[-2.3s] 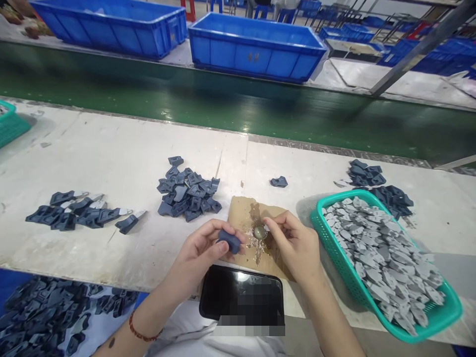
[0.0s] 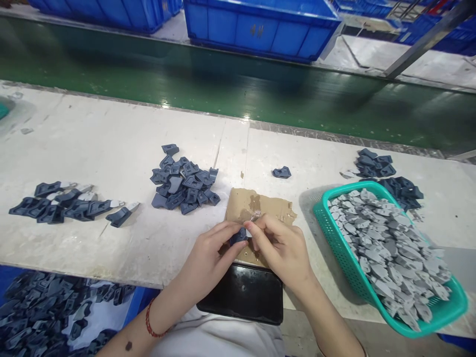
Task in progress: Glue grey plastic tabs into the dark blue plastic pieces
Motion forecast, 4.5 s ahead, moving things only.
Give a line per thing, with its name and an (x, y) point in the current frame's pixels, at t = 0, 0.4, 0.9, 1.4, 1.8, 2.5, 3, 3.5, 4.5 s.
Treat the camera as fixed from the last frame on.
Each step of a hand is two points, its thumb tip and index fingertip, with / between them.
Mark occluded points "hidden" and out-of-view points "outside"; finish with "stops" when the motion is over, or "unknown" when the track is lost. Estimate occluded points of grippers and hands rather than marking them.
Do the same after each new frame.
dark blue plastic piece: (238, 235) (235, 235) (236, 239) (146, 221) (108, 218) (86, 211) stops
grey plastic tab: (248, 232) (247, 231) (247, 236) (159, 209) (121, 207) (104, 204) stops
dark blue plastic piece: hidden hidden hidden hidden hidden (157, 204) (129, 209) (225, 223) (229, 230)
grey plastic tab: hidden hidden hidden hidden hidden (319, 232) (275, 213) (279, 218) (255, 223)
left hand: (245, 241)/(254, 230) (243, 239)/(250, 230) (243, 246)/(249, 237) (154, 222)/(152, 207) (117, 216)/(125, 204) (158, 210)/(162, 201) (133, 214)/(134, 202) (232, 230)/(234, 217) (236, 231)/(237, 227)
right hand: (248, 224)/(258, 246) (247, 220)/(251, 236) (248, 223)/(243, 243) (353, 225)/(347, 221) (347, 226)/(352, 230) (323, 235)/(317, 229) (278, 209)/(265, 212) (279, 215)/(267, 208) (261, 221)/(266, 237)

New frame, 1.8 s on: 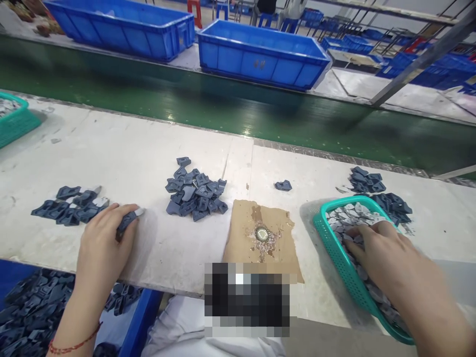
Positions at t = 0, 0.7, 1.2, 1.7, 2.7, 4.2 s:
dark blue plastic piece: (126, 221) (107, 214) stops
grey plastic tab: (139, 211) (123, 206) stops
dark blue plastic piece: hidden (172, 210) (151, 213) (236, 228) (238, 234) (248, 243)
grey plastic tab: hidden (320, 239) (279, 221) (283, 225) (262, 229) (258, 238)
left hand: (136, 220)/(142, 209) (173, 215)/(176, 207) (154, 217)/(153, 207) (241, 235)/(243, 223) (244, 237)/(244, 234) (255, 248)/(262, 244)
right hand: (345, 237)/(350, 241) (323, 242)/(318, 237) (282, 217)/(270, 220) (284, 222)/(272, 216) (267, 229)/(272, 244) (260, 232)/(264, 253)

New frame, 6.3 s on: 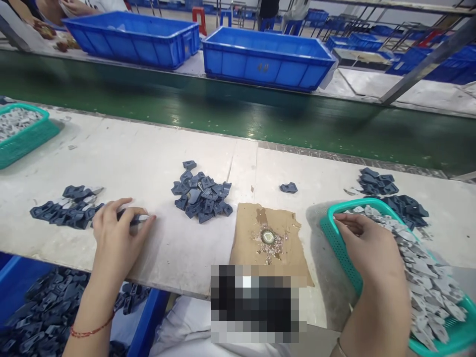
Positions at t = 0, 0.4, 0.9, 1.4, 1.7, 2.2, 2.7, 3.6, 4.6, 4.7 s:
dark blue plastic piece: (181, 203) (181, 203) (176, 218) (236, 237) (247, 237) (249, 242) (250, 243) (253, 247) (250, 244) (248, 243)
grey plastic tab: hidden (342, 217) (349, 214) (350, 217) (351, 215) (295, 219) (273, 230) (275, 233) (261, 238) (260, 237)
left hand: (149, 216)/(145, 217) (183, 209)/(181, 199) (187, 222)/(180, 209) (246, 245)/(245, 233) (256, 245)/(258, 235) (255, 246)/(259, 242) (256, 246)/(262, 240) (261, 252)/(263, 243) (259, 248)/(264, 249) (258, 247)/(261, 247)
right hand: (333, 219)/(332, 221) (338, 215)/(345, 217) (344, 213)/(341, 207) (350, 213)/(348, 213) (353, 211)/(349, 204) (297, 216)/(295, 220) (275, 231)/(274, 241) (278, 230)/(279, 239) (260, 235)/(263, 248) (259, 233)/(262, 246)

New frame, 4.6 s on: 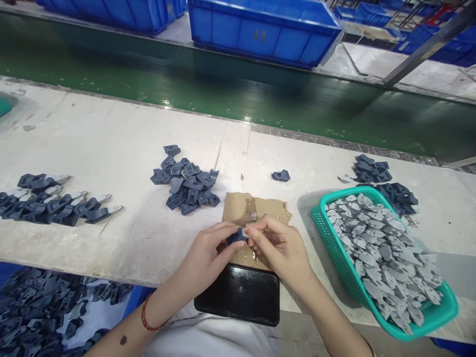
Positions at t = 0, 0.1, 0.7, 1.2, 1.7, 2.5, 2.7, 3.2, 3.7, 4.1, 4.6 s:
dark blue plastic piece: (237, 236) (235, 235) (232, 233) (220, 228) (195, 239) (102, 197) stops
grey plastic tab: (246, 233) (245, 231) (242, 228) (229, 225) hidden hidden hidden hidden (121, 198) stops
dark blue plastic piece: hidden hidden hidden hidden hidden (156, 176) (156, 178) (159, 182) (232, 226) (237, 233) (239, 234)
grey plastic tab: hidden hidden hidden hidden hidden (329, 218) (292, 225) (292, 226) (291, 229) (275, 228) (262, 228)
left hand: (245, 242)/(250, 241) (244, 240)/(248, 240) (243, 234)/(249, 235) (231, 231)/(233, 235) (213, 233)/(205, 251) (163, 178)/(158, 170) (166, 176)/(164, 175) (157, 187)/(157, 174) (239, 231)/(240, 228) (242, 237)/(249, 234) (243, 238)/(250, 236)
right hand: (246, 228)/(249, 241) (245, 226)/(248, 239) (242, 218)/(247, 235) (289, 211)/(283, 228) (331, 225)/(325, 226) (327, 220)/(327, 206) (292, 230)/(287, 223) (293, 228)/(290, 217) (292, 226)/(289, 223) (279, 230)/(275, 227) (268, 231)/(263, 232)

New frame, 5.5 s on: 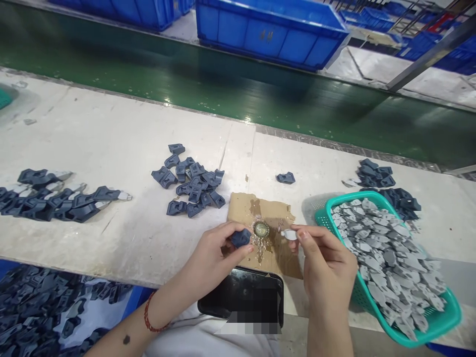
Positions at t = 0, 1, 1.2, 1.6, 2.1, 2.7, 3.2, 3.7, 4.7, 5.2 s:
dark blue plastic piece: (239, 238) (241, 235) (240, 237) (241, 246) (242, 247) (182, 245) (96, 178) (102, 170) stops
grey plastic tab: (289, 234) (253, 233) (251, 233) (255, 242) (254, 243) (194, 247) (111, 185) (109, 181) stops
dark blue plastic piece: (164, 177) (164, 177) (164, 177) (164, 177) (164, 177) (164, 177) (164, 177) (165, 177) (230, 230) (234, 229)
left hand: (253, 245)/(253, 240) (251, 239)/(261, 237) (249, 240)/(256, 243) (250, 250)/(251, 255) (250, 251)/(245, 264) (209, 240)/(195, 259) (123, 197)/(125, 192) (163, 184)/(169, 173) (240, 235)/(240, 222) (242, 234)/(243, 222)
right hand: (297, 229)/(292, 231) (259, 230)/(251, 234) (256, 228)/(249, 240) (263, 238)/(255, 250) (258, 238)/(259, 264) (344, 231)/(333, 232) (344, 238)/(335, 236) (345, 239)/(339, 234) (288, 228)/(287, 228) (289, 226)/(276, 224)

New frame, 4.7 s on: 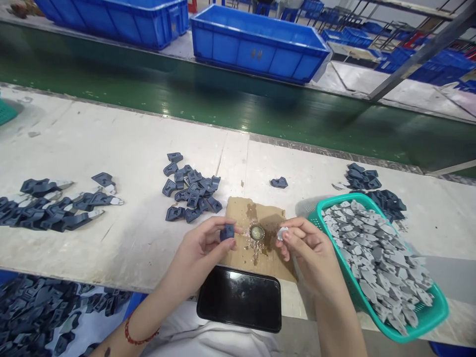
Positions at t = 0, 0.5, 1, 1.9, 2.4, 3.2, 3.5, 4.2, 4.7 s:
dark blue plastic piece: (227, 233) (231, 232) (233, 234) (236, 240) (238, 241) (239, 243) (242, 248) (247, 265) (245, 273)
grey plastic tab: (282, 233) (281, 230) (276, 228) (261, 233) (267, 235) (247, 240) (256, 247) (259, 267) (258, 277)
left hand: (236, 238)/(236, 225) (239, 237)/(240, 225) (237, 240)/(243, 230) (242, 245)/(250, 232) (244, 245)/(253, 238) (243, 248)/(251, 240) (249, 254)/(256, 243) (252, 272)/(260, 255) (254, 286)/(266, 266)
right hand: (281, 230)/(281, 230) (283, 228)/(271, 227) (281, 226)/(272, 226) (265, 235)/(260, 236) (271, 230)/(268, 233) (249, 238)/(244, 240) (265, 235)/(253, 234) (264, 257)/(236, 232) (264, 267)/(242, 229)

